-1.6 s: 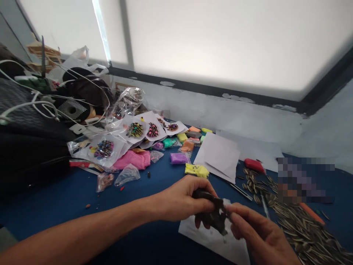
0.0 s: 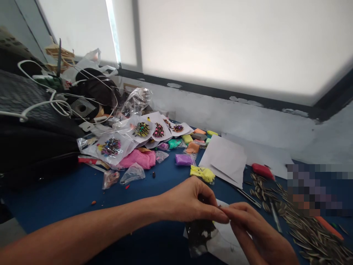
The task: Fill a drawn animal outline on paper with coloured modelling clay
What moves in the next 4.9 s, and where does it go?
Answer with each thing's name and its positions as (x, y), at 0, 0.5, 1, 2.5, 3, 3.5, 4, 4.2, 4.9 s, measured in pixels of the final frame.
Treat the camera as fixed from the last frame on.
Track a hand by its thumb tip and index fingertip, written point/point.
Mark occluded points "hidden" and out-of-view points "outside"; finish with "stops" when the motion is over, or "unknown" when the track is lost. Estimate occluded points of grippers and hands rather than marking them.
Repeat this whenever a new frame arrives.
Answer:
black clay in plastic bag: (200, 230) (199, 228) (202, 240) (199, 249) (176, 229) (171, 232) stops
paper with animal outline and yellow clay: (222, 237) (222, 237) (222, 237) (222, 237) (222, 237) (217, 229) stops
small black clay ball: (233, 209) (230, 213) (226, 217) (227, 229) (226, 220) (218, 217) (214, 216) (212, 215) (210, 216)
left hand: (237, 222)/(215, 220) (224, 215)/(223, 221) (235, 210)/(225, 235) (234, 232)/(223, 242) (209, 225)/(212, 201) (199, 230)/(208, 205) stops

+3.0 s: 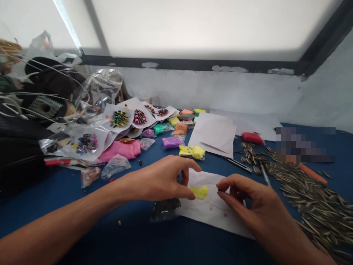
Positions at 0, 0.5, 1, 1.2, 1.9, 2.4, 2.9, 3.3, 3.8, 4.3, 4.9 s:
black clay in plastic bag: (165, 208) (163, 212) (163, 212) (163, 212) (163, 212) (163, 212) (163, 212) (163, 212) (163, 212) (198, 191) (204, 193)
small black clay ball: (217, 189) (209, 188) (205, 188) (204, 188) (203, 189) (203, 189) (204, 190) (203, 189) (203, 190) hidden hidden
left hand: (199, 197)/(203, 175) (191, 204)/(200, 179) (190, 205)/(200, 178) (190, 205)/(199, 178) (190, 204)/(200, 179) (190, 204)/(200, 180) (190, 204)/(199, 183) (191, 203)/(199, 181) (190, 203)/(199, 180) (210, 175)/(214, 171) (208, 186)/(212, 184)
right hand: (220, 190)/(218, 192) (216, 190)/(209, 192) (209, 187)/(204, 190) (208, 188)/(204, 191) (215, 197)/(202, 192) (215, 197)/(201, 190) (217, 196)/(202, 188) (216, 197)/(202, 192) (218, 196)/(203, 187) (222, 191)/(219, 194) (223, 189)/(215, 198)

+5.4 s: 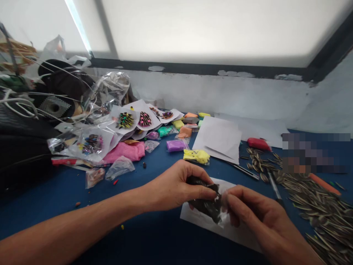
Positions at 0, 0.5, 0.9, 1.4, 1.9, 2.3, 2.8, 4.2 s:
black clay in plastic bag: (207, 200) (207, 198) (207, 200) (208, 203) (207, 209) (205, 208) stops
small pinch of black clay: hidden hidden hidden hidden hidden hidden (228, 195) (220, 201)
left hand: (220, 196)/(216, 195) (214, 193)/(221, 195) (216, 192)/(218, 186) (223, 207)/(221, 200) (222, 203)/(222, 202) (223, 208)/(221, 198) (220, 197)/(221, 191) (220, 204)/(218, 201)
right hand: (225, 195)/(226, 215) (222, 199)/(225, 205) (225, 203)/(218, 194) (221, 207)/(214, 197) (226, 208)/(218, 205) (224, 208)/(219, 204) (232, 196)/(229, 195) (222, 205)/(219, 206)

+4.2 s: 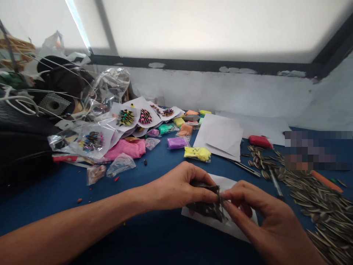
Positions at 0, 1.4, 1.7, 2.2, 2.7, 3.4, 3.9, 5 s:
black clay in plastic bag: (206, 203) (203, 192) (200, 181) (184, 171) (171, 162) stops
small pinch of black clay: (222, 197) (233, 189) (232, 187) (225, 189) (224, 196) (225, 201) (215, 183) (228, 204)
left hand: (222, 200)/(220, 198) (213, 194)/(214, 186) (209, 177)/(211, 173) (192, 154)/(198, 149) (221, 195)/(219, 196) (237, 206)/(229, 210) (234, 188)/(219, 185) (237, 202)/(217, 216)
right hand: (223, 201)/(221, 203) (234, 194)/(233, 191) (244, 191)/(231, 194) (228, 190)/(226, 199) (223, 198)/(212, 197) (217, 202)/(220, 207) (233, 194)/(234, 212) (221, 205)/(217, 200)

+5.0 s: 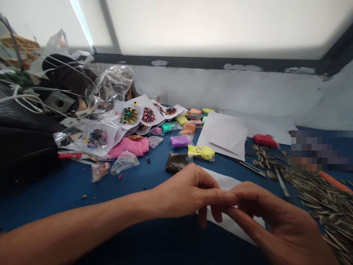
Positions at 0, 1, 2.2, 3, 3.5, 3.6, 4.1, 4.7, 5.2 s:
paper with animal outline and yellow clay: (226, 210) (226, 210) (226, 210) (226, 210) (231, 205) stops
small pinch of black clay: (234, 204) (229, 205) (232, 201) (239, 190) (246, 189) (248, 192) (251, 210) (249, 212) (247, 210)
left hand: (245, 202)/(223, 216) (228, 211)/(224, 216) (241, 203)/(221, 197) (228, 182)/(226, 192) (211, 177)/(207, 185) (211, 177)/(207, 185) (220, 188)/(219, 195) (219, 191)/(220, 196) (217, 192)/(217, 198)
right hand: (227, 205)/(223, 200) (235, 202)/(238, 213) (228, 203)/(231, 210) (239, 192)/(238, 199) (246, 191)/(247, 198) (248, 194)/(250, 199) (252, 209)/(253, 212) (258, 213)/(251, 210) (251, 215)/(246, 211)

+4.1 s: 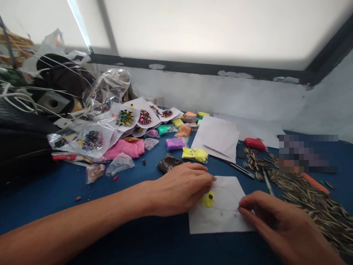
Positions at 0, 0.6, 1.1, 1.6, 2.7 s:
right hand: (240, 208)/(240, 211) (243, 210)/(239, 208) (238, 213)/(234, 210) (239, 218)/(231, 213) unknown

